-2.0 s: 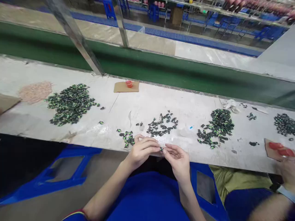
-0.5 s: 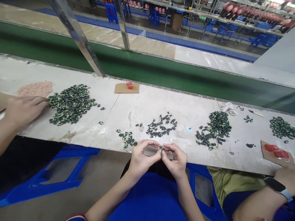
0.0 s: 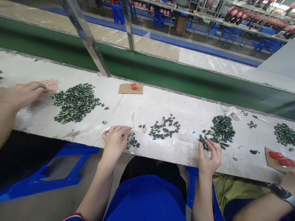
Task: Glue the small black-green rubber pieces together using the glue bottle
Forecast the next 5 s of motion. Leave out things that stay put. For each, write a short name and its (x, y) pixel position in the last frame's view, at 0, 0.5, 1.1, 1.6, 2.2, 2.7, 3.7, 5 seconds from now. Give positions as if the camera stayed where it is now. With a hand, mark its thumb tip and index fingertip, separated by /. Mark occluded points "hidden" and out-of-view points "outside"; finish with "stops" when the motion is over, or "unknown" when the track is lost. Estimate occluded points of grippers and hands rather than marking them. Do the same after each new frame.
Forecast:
clear glue bottle with blue nozzle: (188, 136) (190, 138) (178, 147) (171, 147) (171, 147) (184, 142) (186, 136) (186, 136)
left hand: (130, 131)/(133, 131) (139, 133)/(141, 137) (153, 145)/(155, 142) (154, 144)/(154, 140) (153, 144)/(154, 141) (153, 145)/(155, 141) (145, 129)/(147, 131) (156, 144)/(157, 145)
right hand: (201, 144)/(203, 141) (183, 140)/(190, 140) (175, 144)/(176, 148) (169, 145)/(171, 151) (169, 144)/(171, 152) (181, 142)/(189, 143) (162, 145)/(164, 141) (160, 145)/(159, 147)

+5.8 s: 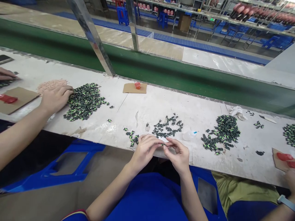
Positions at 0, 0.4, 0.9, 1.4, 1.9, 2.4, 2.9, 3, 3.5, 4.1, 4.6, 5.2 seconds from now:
clear glue bottle with blue nozzle: (189, 136) (189, 136) (189, 136) (189, 136) (189, 136) (186, 146) (174, 147) (174, 146) (173, 146) (187, 144) (197, 141) (195, 141)
black-green rubber piece: (163, 144) (165, 147) (169, 148) (205, 144) hidden hidden hidden hidden hidden hidden hidden hidden
left hand: (159, 143)/(163, 144) (156, 144)/(164, 146) (164, 147)/(169, 148) (139, 129)/(142, 127) (134, 135)/(138, 137) (153, 142)/(156, 141) (156, 144)/(156, 143) (156, 145)/(156, 142) (156, 144)/(155, 142) (154, 144)/(156, 140) (147, 125)/(148, 125) (156, 140)/(161, 143)
right hand: (164, 147)/(165, 139) (164, 148)/(168, 142) (168, 151)/(170, 143) (205, 146)/(205, 145) (183, 137)/(189, 135) (182, 146)/(183, 143) (170, 144)/(170, 146) (170, 143)/(170, 146) (170, 143)/(171, 150) (182, 142)/(187, 142) (188, 138)/(200, 138) (160, 142)/(160, 140)

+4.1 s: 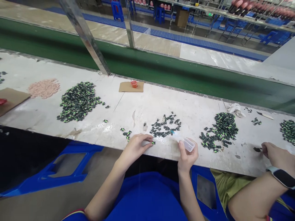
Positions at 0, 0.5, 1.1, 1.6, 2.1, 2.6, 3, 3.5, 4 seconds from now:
clear glue bottle with blue nozzle: (185, 142) (195, 140) stops
black-green rubber piece: (153, 142) (153, 142) (153, 142) (153, 142) (157, 143) (160, 143) (162, 143) (169, 149) (204, 141)
small black rubber piece: hidden hidden (157, 139) (163, 140) (158, 143) (160, 143) (162, 143) (169, 149) hidden
left hand: (152, 143)/(154, 139) (145, 125)/(146, 125) (154, 139)/(159, 142) (153, 145)/(155, 141) (154, 142)/(156, 143) (156, 142)/(159, 143) (160, 145)/(162, 144) (166, 149)/(165, 142) (121, 129)/(128, 130)
right hand: (180, 141)/(185, 141) (187, 136)/(199, 136) (158, 142)/(158, 139) (163, 142)/(160, 140) (159, 142)/(158, 142) (163, 144)/(161, 144) (164, 147)/(162, 147) (173, 151)/(171, 151) (194, 142)/(201, 135)

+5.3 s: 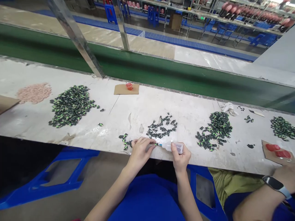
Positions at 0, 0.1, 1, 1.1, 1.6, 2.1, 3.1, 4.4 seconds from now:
clear glue bottle with blue nozzle: (174, 147) (174, 147) (173, 147) (174, 147) (187, 138) (183, 138) (183, 134) (183, 134)
black-green rubber piece: (156, 144) (156, 144) (156, 144) (156, 144) (156, 145) (156, 145) (158, 143) (163, 150)
left hand: (154, 145)/(156, 144) (154, 145)/(156, 143) (153, 145)/(156, 143) (154, 145)/(156, 143) (146, 134)/(147, 133) (148, 136)/(150, 139) (155, 143)/(158, 142) (162, 150)/(160, 142)
right hand: (173, 143)/(173, 150) (172, 143)/(173, 150) (172, 142)/(174, 152) (174, 143)/(175, 152) (181, 138)/(192, 136) (175, 141)/(187, 138) (162, 144)/(160, 144) (165, 152)/(169, 141)

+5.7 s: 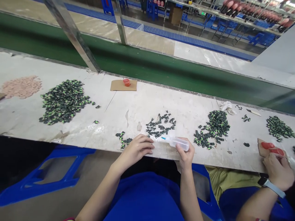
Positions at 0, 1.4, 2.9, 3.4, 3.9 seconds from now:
clear glue bottle with blue nozzle: (178, 143) (169, 145) (183, 133) stops
black-green rubber piece: hidden (153, 144) (152, 143) (149, 139) (154, 142)
left hand: (153, 149)/(154, 150) (151, 145)/(152, 141) (152, 145)/(154, 142) (147, 140)/(149, 139) (151, 143)/(154, 146)
right hand: (175, 143)/(175, 141) (167, 142)/(169, 150) (151, 134)/(146, 135) (154, 137)/(153, 136) (156, 142)/(155, 143)

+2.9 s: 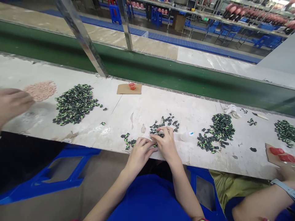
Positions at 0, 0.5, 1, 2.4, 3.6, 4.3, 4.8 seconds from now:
clear glue bottle with blue nozzle: (187, 136) (187, 136) (187, 136) (187, 136) (187, 151) (173, 150) (174, 149)
black-green rubber piece: (155, 145) (153, 142) (158, 144) (203, 144) hidden hidden hidden
left hand: (156, 148)/(157, 144) (151, 142)/(153, 141) (155, 145)/(157, 148) (122, 137)/(125, 135) (156, 147)/(156, 145) (154, 145)/(155, 144) (154, 145)/(155, 145)
right hand: (155, 136)/(150, 137) (158, 139)/(156, 138) (159, 144)/(158, 145) (199, 145)/(203, 140) (186, 147)/(183, 148) (170, 147)/(171, 148) (171, 145)/(171, 151)

